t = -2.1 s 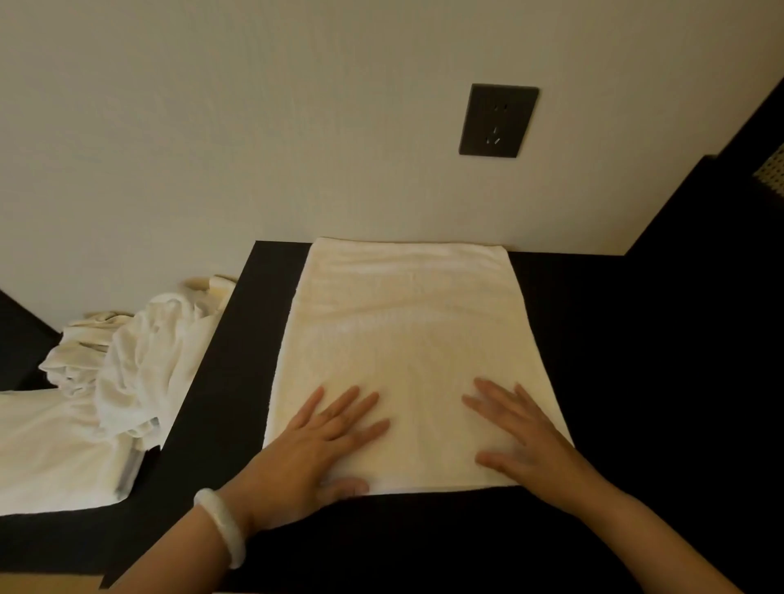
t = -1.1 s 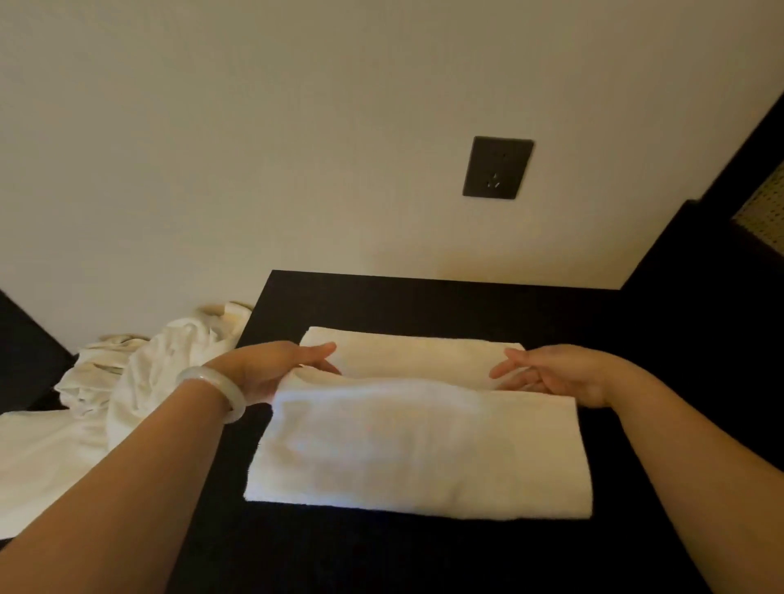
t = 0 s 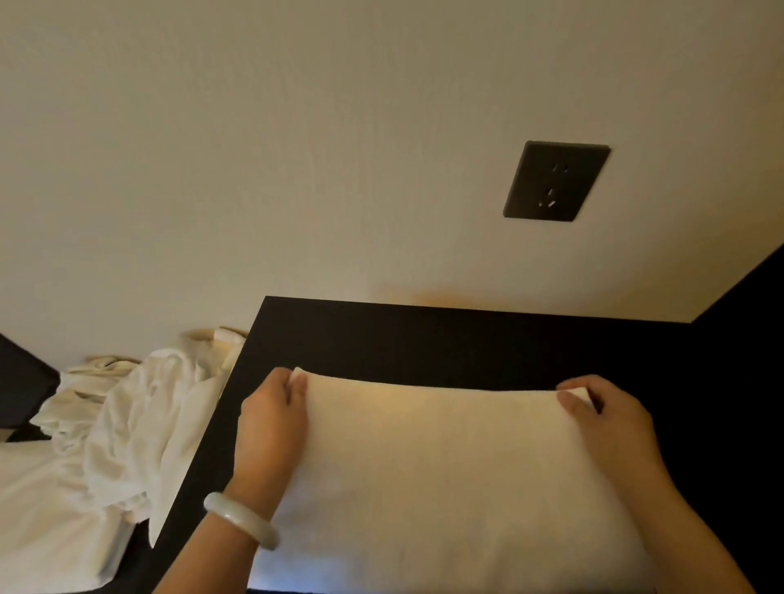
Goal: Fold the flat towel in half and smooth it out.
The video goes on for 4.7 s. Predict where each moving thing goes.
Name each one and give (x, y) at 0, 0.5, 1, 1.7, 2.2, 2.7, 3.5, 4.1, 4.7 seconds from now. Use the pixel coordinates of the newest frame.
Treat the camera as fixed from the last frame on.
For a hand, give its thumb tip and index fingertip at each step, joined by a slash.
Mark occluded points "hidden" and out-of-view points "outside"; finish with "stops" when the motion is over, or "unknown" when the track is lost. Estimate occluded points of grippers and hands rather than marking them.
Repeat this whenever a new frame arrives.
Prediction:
white folded towel: (441, 484) (434, 484) (437, 484) (429, 481) (428, 487) (428, 481) (427, 478) (427, 477) (367, 512)
left hand: (301, 376)/(302, 377) (389, 404)/(373, 364) (346, 434)/(324, 384) (379, 457)/(360, 403) (377, 497)/(364, 437) (414, 483)/(410, 426) (335, 423)/(324, 376) (301, 429)/(268, 393) (185, 504)/(191, 511)
right hand: (566, 392)/(558, 391) (518, 394)/(539, 367) (528, 428)/(542, 381) (533, 449)/(563, 402) (514, 505)/(536, 444) (423, 472)/(430, 415) (448, 416)/(467, 376) (546, 444)/(598, 419) (483, 465)/(505, 451)

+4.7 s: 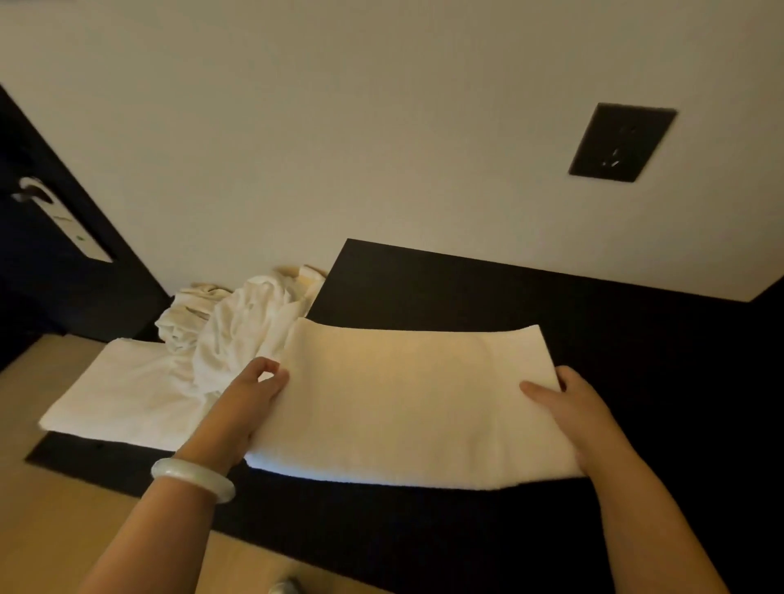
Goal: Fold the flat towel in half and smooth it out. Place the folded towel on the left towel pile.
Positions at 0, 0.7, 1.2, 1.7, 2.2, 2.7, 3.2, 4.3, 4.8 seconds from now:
white folded towel: (416, 404) (125, 433) (59, 402) (70, 386) (118, 381) (127, 391) (124, 399) (111, 385) (111, 385)
white towel with embossed logo: (247, 325) (247, 325) (247, 325) (247, 325) (247, 325) (247, 325) (247, 325) (247, 325) (244, 341)
left hand: (286, 365)/(289, 372) (21, 423)/(18, 449) outside (27, 370)/(33, 370) (77, 371)/(86, 358) (81, 385)/(82, 370) (81, 391)/(83, 380) (211, 347)/(216, 311) (232, 316)/(223, 320)
right hand: (519, 382)/(539, 375) (271, 384)/(291, 370) (200, 370)/(211, 366) (173, 389)/(184, 384) (206, 382)/(226, 385) (203, 400)/(234, 413) (193, 413)/(214, 428) (233, 343)/(270, 328) (282, 310)/(290, 305)

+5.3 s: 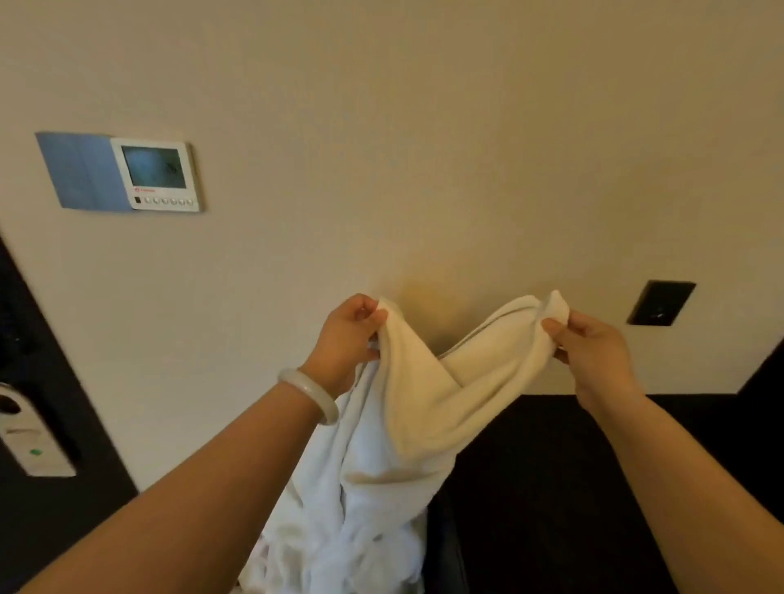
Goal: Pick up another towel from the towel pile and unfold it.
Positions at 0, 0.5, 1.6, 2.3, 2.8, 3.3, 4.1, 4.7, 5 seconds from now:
white towel with embossed logo: (392, 447) (625, 336) (638, 470) (656, 490) (659, 517) (612, 509) (663, 499) (686, 503) (749, 448)
left hand: (381, 314)/(383, 319) (637, 124)/(647, 130) (585, 471)/(576, 455) (694, 460)/(698, 447) (685, 526)/(695, 482) (674, 479)/(649, 457) (613, 470)/(588, 444) (679, 384)/(683, 400) (736, 307)/(721, 322)
right hand: (548, 321)/(546, 308) outside outside/(769, 538) outside outside (712, 484)/(728, 499) (779, 490)/outside (719, 430)/(704, 432) outside/(774, 340)

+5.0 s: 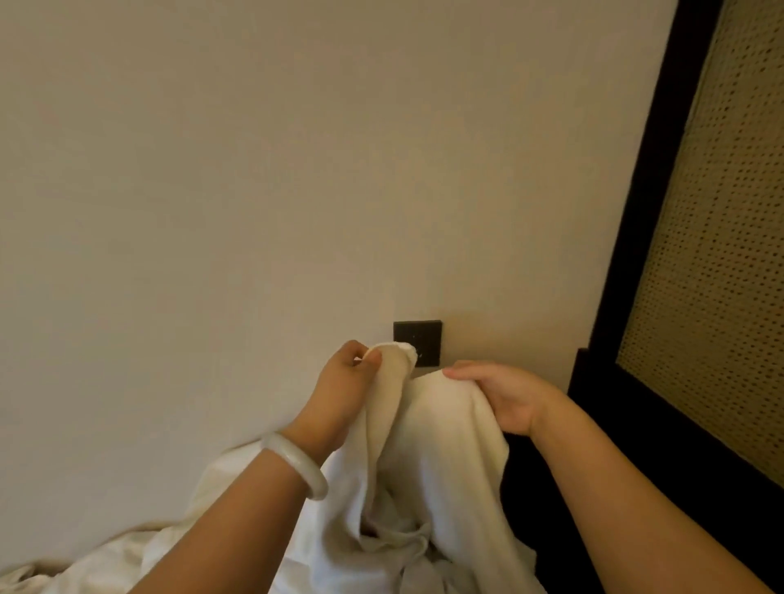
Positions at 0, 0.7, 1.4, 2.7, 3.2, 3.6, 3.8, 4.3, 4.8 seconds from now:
white towel with embossed logo: (398, 496) (369, 507) (357, 507) (346, 458) (344, 448) (335, 451) (333, 459) (336, 459) (346, 435)
left hand: (377, 348)/(379, 363) (367, 379)/(381, 402) (362, 391)/(368, 403) (343, 421)/(356, 412) (323, 442)/(335, 414) (368, 430)/(383, 394) (421, 422)/(410, 422) (410, 427)/(404, 421) (310, 395)/(311, 415)
right hand: (442, 375)/(437, 377) (401, 407)/(392, 390) (380, 397)/(385, 399) (379, 275)/(371, 278) (362, 240)/(359, 242) (365, 259)/(361, 260) (376, 259)/(374, 259) (378, 258)/(373, 258) (450, 243)/(448, 240)

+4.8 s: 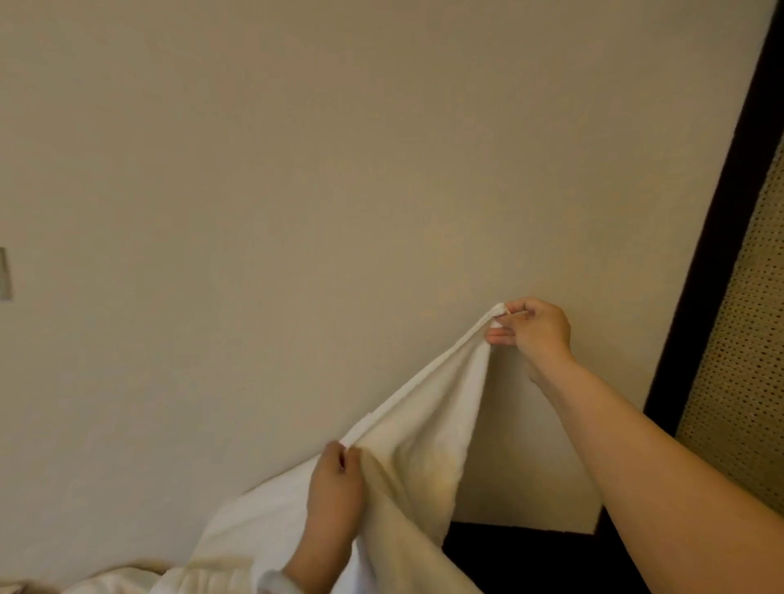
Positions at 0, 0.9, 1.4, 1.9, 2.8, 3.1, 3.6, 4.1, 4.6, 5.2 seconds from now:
white towel with embossed logo: (380, 502) (469, 450) (459, 493) (469, 249) (507, 179) (491, 175) (442, 388) outside outside outside
left hand: (348, 451)/(347, 474) (382, 402)/(365, 401) (367, 419)/(362, 442) (373, 69)/(365, 95) (369, 60)/(351, 63) outside/(376, 7) (326, 230)/(337, 213) outside outside (264, 589)/(306, 575)
right hand: (503, 319)/(502, 317) (586, 313)/(588, 305) (572, 314)/(574, 307) (679, 123)/(679, 118) (724, 67)/(729, 59) (708, 67)/(712, 61) (636, 267)/(635, 259) outside outside outside/(638, 578)

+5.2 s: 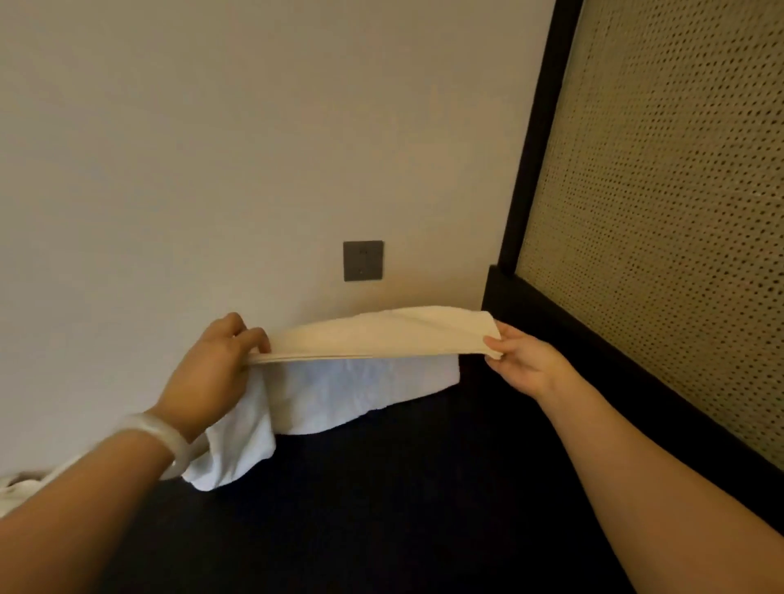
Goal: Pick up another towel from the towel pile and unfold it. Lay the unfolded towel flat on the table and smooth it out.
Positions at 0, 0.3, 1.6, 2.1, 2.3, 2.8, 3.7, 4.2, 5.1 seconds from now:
white towel with embossed logo: (355, 374) (336, 414) (361, 461) (357, 456) (352, 461) (332, 462) (322, 467) (323, 474) (330, 477)
left hand: (233, 366)/(261, 352) (271, 500)/(298, 486) (280, 540)/(274, 488) (206, 534)/(207, 518) (162, 529)/(160, 531) (94, 587)/(102, 591) (104, 568)/outside (122, 515)/(122, 548) (286, 523)/(278, 482)
right hand: (481, 342)/(477, 320) (493, 460)/(485, 439) (364, 497)/(363, 465) (316, 524)/(328, 471) (316, 521)/(327, 470) (322, 521)/(329, 471) (322, 523)/(330, 472) (327, 486)/(332, 474) (342, 518)/(351, 468)

